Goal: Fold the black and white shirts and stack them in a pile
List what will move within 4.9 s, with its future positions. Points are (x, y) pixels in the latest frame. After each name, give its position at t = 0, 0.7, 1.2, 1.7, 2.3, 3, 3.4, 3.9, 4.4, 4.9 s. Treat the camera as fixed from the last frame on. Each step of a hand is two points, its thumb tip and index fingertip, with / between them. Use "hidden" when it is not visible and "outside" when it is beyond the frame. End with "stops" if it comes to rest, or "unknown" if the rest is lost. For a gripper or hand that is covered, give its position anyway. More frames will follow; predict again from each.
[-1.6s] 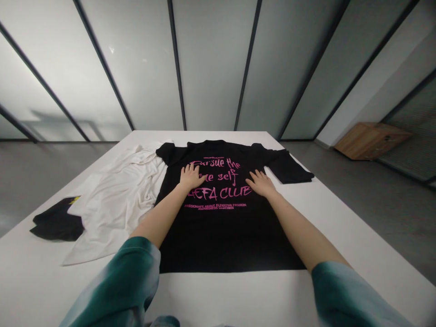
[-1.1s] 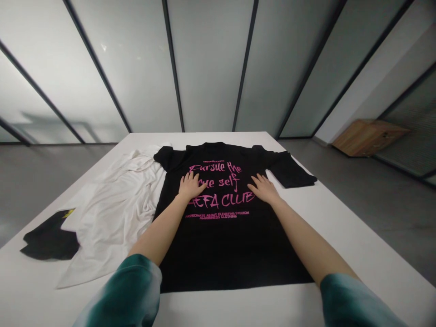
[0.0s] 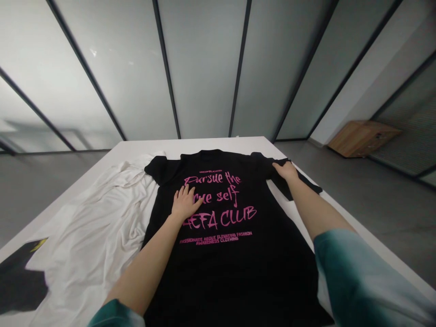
left hand: (202, 198)/(194, 188) (202, 198)/(194, 188) (202, 198)/(194, 188) (203, 198)/(195, 188) (203, 198)/(194, 188) (203, 198)/(194, 188) (203, 198)/(194, 188) (203, 198)/(195, 188) (202, 198)/(194, 188) (210, 186)/(203, 184)
right hand: (273, 165)/(279, 166) (257, 183)/(253, 184) (260, 171)/(259, 169) (276, 160)/(282, 159) (281, 164)/(282, 164) (278, 170)/(283, 171) (250, 163)/(248, 160) (250, 173)/(245, 170) (252, 177)/(251, 171) (244, 181)/(241, 180)

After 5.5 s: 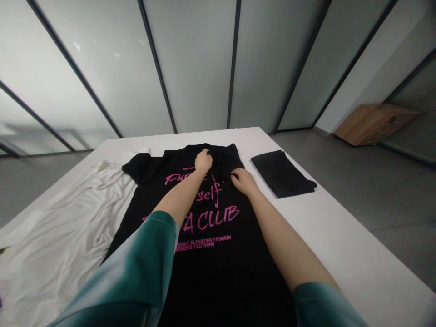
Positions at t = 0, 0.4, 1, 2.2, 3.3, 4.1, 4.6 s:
left hand: (207, 156)/(210, 153) (209, 168)/(209, 158) (202, 159)/(205, 157) (206, 171)/(206, 162) (215, 178)/(214, 172) (197, 189)/(193, 179) (197, 190)/(193, 179)
right hand: (232, 176)/(229, 175) (232, 175)/(230, 173) (232, 171)/(234, 164) (222, 182)/(223, 181) (220, 181)/(219, 177) (223, 169)/(224, 171) (216, 160)/(223, 153)

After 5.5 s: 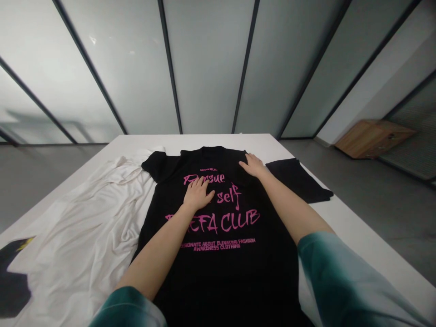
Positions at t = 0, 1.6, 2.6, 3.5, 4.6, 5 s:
left hand: (214, 191)/(208, 180) (154, 167)/(147, 165) (145, 154)/(144, 151) (182, 180)/(182, 180) (194, 178)/(196, 178) (197, 178)/(197, 178)
right hand: (239, 162)/(244, 155) (230, 195)/(232, 184) stops

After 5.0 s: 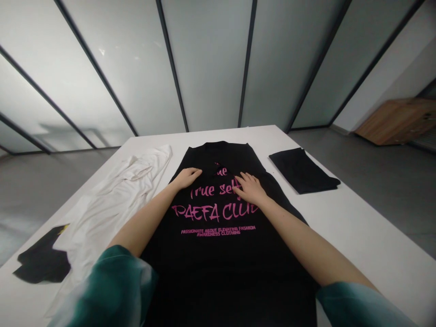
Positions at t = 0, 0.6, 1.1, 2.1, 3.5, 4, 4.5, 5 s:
black T-shirt with pink lettering: (217, 219) (217, 222) (215, 231) (217, 221) (221, 209) (219, 210) (220, 217) (220, 214)
left hand: (201, 171)/(202, 172) (195, 155)/(198, 147) (195, 150)/(192, 148) (195, 160)/(190, 154) (180, 196)/(175, 185) (178, 182)/(173, 174) unknown
right hand: (233, 187)/(235, 176) (233, 188)/(235, 177) (233, 188)/(235, 177) (234, 188)/(235, 177) (261, 191)/(265, 181) (260, 178)/(262, 177) (250, 157)/(250, 158) (246, 153)/(250, 149)

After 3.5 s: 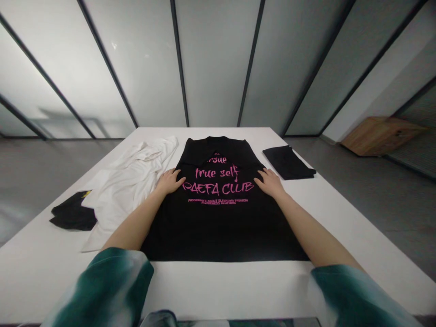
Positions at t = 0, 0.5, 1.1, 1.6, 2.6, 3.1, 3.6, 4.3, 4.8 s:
black T-shirt with pink lettering: (219, 193) (217, 194) (216, 203) (217, 200) (217, 187) (218, 188) (218, 190) (220, 165) (219, 165)
left hand: (184, 178)/(179, 171) (183, 167)/(178, 161) unknown
right hand: (254, 179)/(257, 172) (253, 168)/(256, 169) (246, 152)/(246, 154) (243, 149)/(246, 146) (261, 186)/(265, 176) (271, 194)/(283, 201) unknown

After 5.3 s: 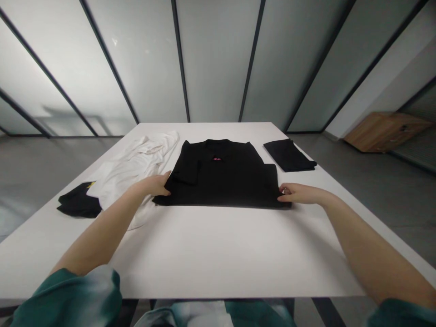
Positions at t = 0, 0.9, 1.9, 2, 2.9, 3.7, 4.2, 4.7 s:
black T-shirt with pink lettering: (219, 177) (221, 175) (221, 155) (219, 159) stops
right hand: (276, 196)/(278, 192) (275, 161)/(275, 158) unknown

